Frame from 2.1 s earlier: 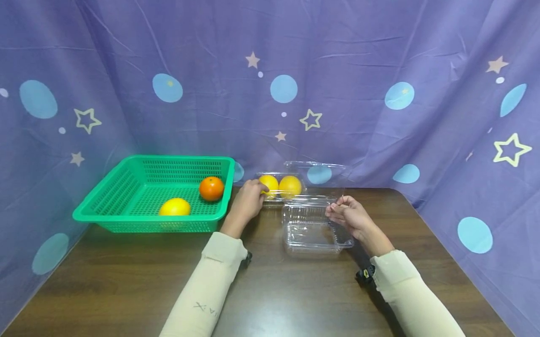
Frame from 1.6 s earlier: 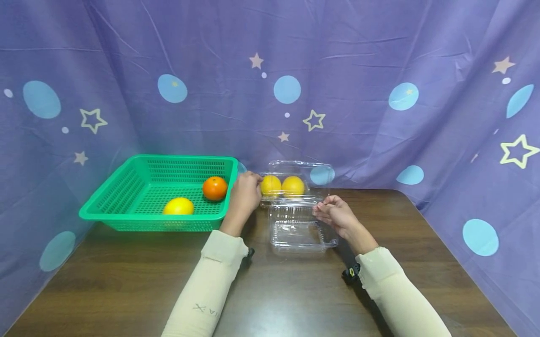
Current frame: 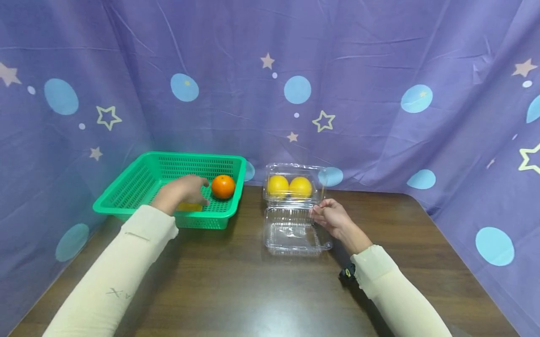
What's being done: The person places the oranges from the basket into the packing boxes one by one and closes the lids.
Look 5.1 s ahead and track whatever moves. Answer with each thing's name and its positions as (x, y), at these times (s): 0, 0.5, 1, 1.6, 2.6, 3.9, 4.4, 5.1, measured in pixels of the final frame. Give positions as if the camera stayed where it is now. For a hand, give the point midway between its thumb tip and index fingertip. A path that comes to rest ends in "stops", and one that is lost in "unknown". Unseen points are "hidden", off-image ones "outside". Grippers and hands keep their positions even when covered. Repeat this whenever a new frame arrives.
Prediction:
yellow orange: (190, 205) (192, 203) (193, 195) (206, 175) (264, 192) (289, 226) (287, 229) (284, 229)
left hand: (204, 195) (194, 205) (196, 199) (211, 179) (270, 194) (293, 229) (293, 232) (283, 213)

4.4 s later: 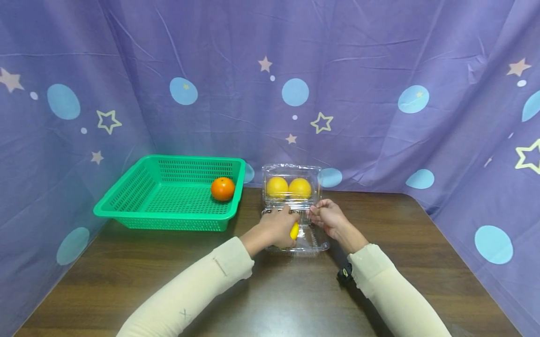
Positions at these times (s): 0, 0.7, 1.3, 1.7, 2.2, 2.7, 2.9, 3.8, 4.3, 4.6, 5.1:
deep orange tangerine: (223, 189) (223, 189) (223, 189) (223, 189) (228, 189) (226, 195) (225, 196) (224, 176) (241, 175) (260, 180) (292, 200)
left hand: (292, 233) (282, 214) (232, 175) (225, 179) (226, 187) (223, 194) (222, 196) (226, 177) (245, 176) (265, 183) (298, 203)

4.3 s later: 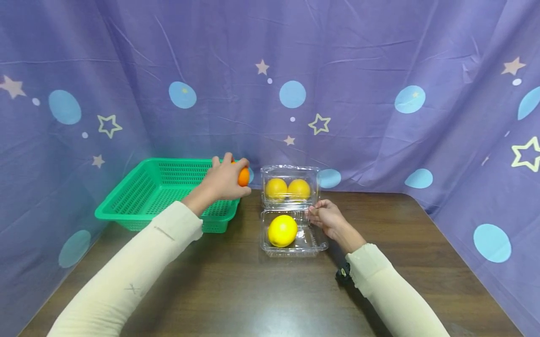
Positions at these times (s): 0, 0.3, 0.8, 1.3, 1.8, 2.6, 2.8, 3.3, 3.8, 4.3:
deep orange tangerine: (240, 176) (258, 181) (290, 201) (309, 221) (310, 229) (309, 233) stops
left hand: (243, 178) (263, 184) (296, 204) (308, 222) (311, 229) (309, 233) (308, 232) (293, 201) (260, 171) (259, 174)

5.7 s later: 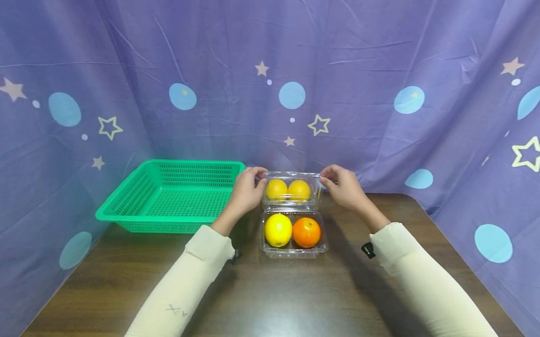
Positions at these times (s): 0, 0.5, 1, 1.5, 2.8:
left hand: (259, 176) (259, 192) (257, 220) (259, 243) unknown
right hand: (314, 178) (319, 196) (322, 219) (320, 243) unknown

